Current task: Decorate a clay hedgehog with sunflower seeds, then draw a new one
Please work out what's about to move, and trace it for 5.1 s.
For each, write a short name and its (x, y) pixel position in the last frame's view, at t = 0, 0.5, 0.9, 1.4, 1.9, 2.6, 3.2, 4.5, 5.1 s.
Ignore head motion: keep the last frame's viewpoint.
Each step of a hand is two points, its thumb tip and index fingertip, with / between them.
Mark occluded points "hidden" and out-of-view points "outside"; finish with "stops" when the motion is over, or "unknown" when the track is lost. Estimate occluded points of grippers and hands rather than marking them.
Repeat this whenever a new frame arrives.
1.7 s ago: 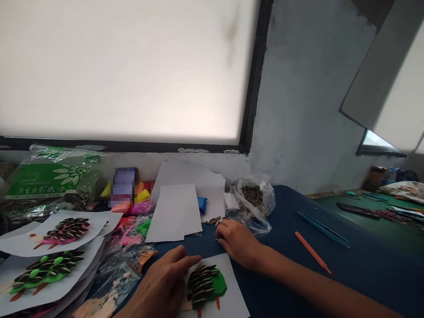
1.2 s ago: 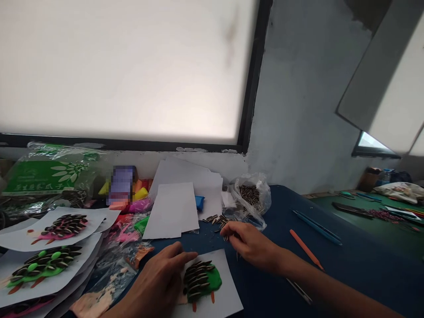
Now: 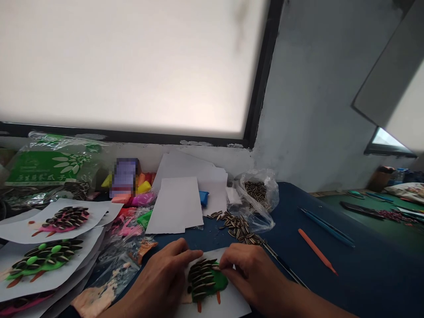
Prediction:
striped sunflower seed: hidden hidden hidden hidden hidden (231, 229) (219, 271) (214, 275) (215, 275)
left hand: (181, 263)/(204, 253) (178, 265)/(206, 256) (181, 264)/(205, 264) (181, 260)/(206, 248) (182, 260)/(204, 249) (179, 261)/(204, 248) (180, 264)/(203, 251) (177, 267)/(204, 259) (179, 267)/(204, 262)
right hand: (223, 267)/(220, 276) (222, 266)/(222, 281) (222, 269)/(221, 281) (238, 235)/(237, 244) (235, 236)/(231, 237) (235, 230)/(234, 236) (226, 269)/(222, 280) (222, 268)/(224, 282) (223, 271)/(224, 282)

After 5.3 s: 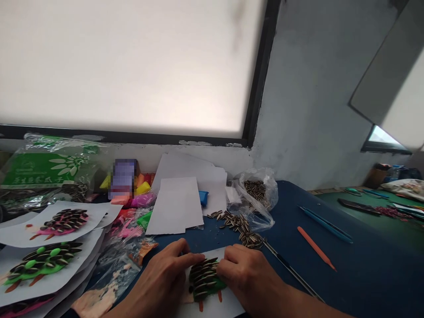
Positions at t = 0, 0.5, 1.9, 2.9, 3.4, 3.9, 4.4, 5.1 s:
striped sunflower seed: hidden hidden (236, 249) (226, 259) (225, 261) (222, 261) stops
left hand: (181, 265)/(205, 263) (183, 261)/(205, 250) (184, 260)/(205, 252) (197, 287)/(208, 245) (209, 311)/(224, 254) (215, 312)/(226, 260) stops
right hand: (225, 269)/(225, 281) (253, 235)/(249, 244) (243, 248)/(240, 256) (236, 257)/(228, 264) (235, 259)/(229, 265) (232, 260)/(229, 268) (230, 261)/(229, 270) (226, 260)/(227, 272)

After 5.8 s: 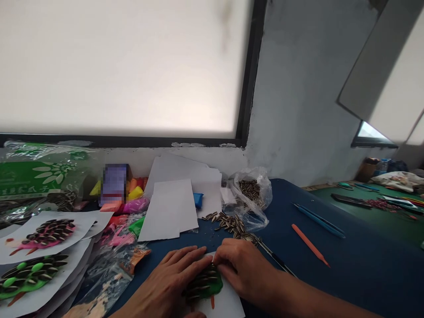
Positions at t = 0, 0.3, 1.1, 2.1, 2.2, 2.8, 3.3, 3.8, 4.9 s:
striped sunflower seed: hidden hidden hidden (229, 236) (230, 236) (230, 236) (229, 236) (228, 243) (219, 267)
left hand: outside/(219, 258) outside/(220, 259) (205, 315)/(213, 245) (206, 316)/(216, 247) (206, 313)/(216, 248) (206, 316)/(215, 251) outside/(214, 256) outside/(213, 257) outside/(217, 265)
right hand: (221, 264)/(217, 273) (223, 264)/(218, 271) (238, 229)/(235, 235) (234, 238)/(231, 237) (238, 240)/(232, 240) (236, 240)/(234, 241) (237, 244)/(235, 245) (234, 244)/(230, 247) (224, 267)/(221, 272)

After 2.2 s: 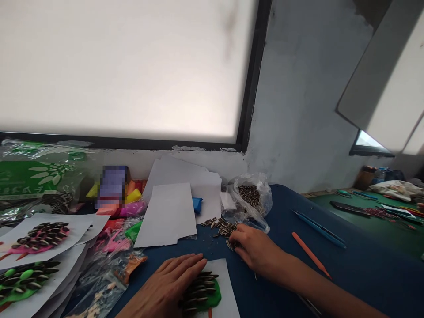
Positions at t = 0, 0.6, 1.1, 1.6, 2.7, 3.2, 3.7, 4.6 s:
striped sunflower seed: (229, 244) (228, 244) (228, 244) (226, 251) (217, 278) (214, 277) (215, 276) hidden
left hand: outside/(215, 257) outside/(214, 260) outside/(212, 266) outside/(211, 267) outside/(215, 276) outside/(216, 276) outside/(217, 277) outside/(211, 255)
right hand: (237, 248)/(231, 248) (235, 248)/(233, 249) (236, 252)/(234, 253) (233, 252)/(229, 256) (222, 278)/(220, 282) (220, 275)/(218, 283) (223, 272)/(218, 277) (239, 242)/(236, 247)

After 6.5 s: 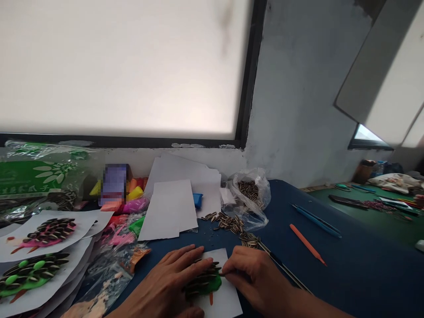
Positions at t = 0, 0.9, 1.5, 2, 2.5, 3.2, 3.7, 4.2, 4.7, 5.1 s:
striped sunflower seed: hidden hidden hidden hidden (241, 245) (235, 247) (230, 269) (218, 291) (221, 293) (219, 281)
left hand: (208, 315)/(216, 262) outside/(218, 267) outside/(218, 266) (211, 317)/(217, 266) (204, 315)/(212, 252) stops
right hand: (226, 272)/(219, 280) (222, 271)/(222, 283) (221, 273)/(220, 284) (221, 274)/(220, 282) (245, 247)/(242, 249) (242, 243)/(235, 252) (232, 270)/(226, 274) (229, 290)/(222, 293) (232, 292)/(228, 299) (230, 280)/(226, 293)

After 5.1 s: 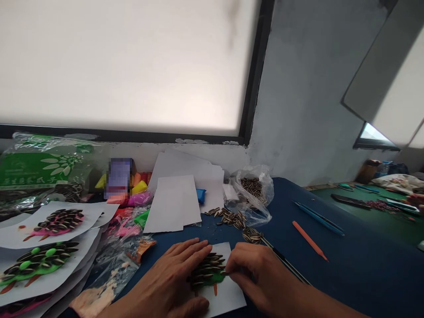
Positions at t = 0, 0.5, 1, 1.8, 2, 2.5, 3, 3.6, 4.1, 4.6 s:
striped sunflower seed: (223, 274) (216, 273) (214, 273) hidden hidden hidden hidden hidden hidden hidden
striped sunflower seed: hidden hidden hidden hidden hidden hidden (242, 230) (240, 242) stops
left hand: (209, 305)/(216, 248) (212, 309)/(219, 254) (212, 309)/(219, 258) (213, 306)/(217, 246) (210, 304)/(217, 244) (205, 304)/(213, 242) stops
right hand: (234, 273)/(230, 285) (222, 272)/(221, 284) (223, 273)/(221, 283) (250, 233)/(249, 243) (263, 233)/(261, 245) (270, 243)/(270, 253) (250, 236)/(242, 234) (256, 235)/(246, 243) (270, 250)/(268, 257) (258, 244)/(247, 249)

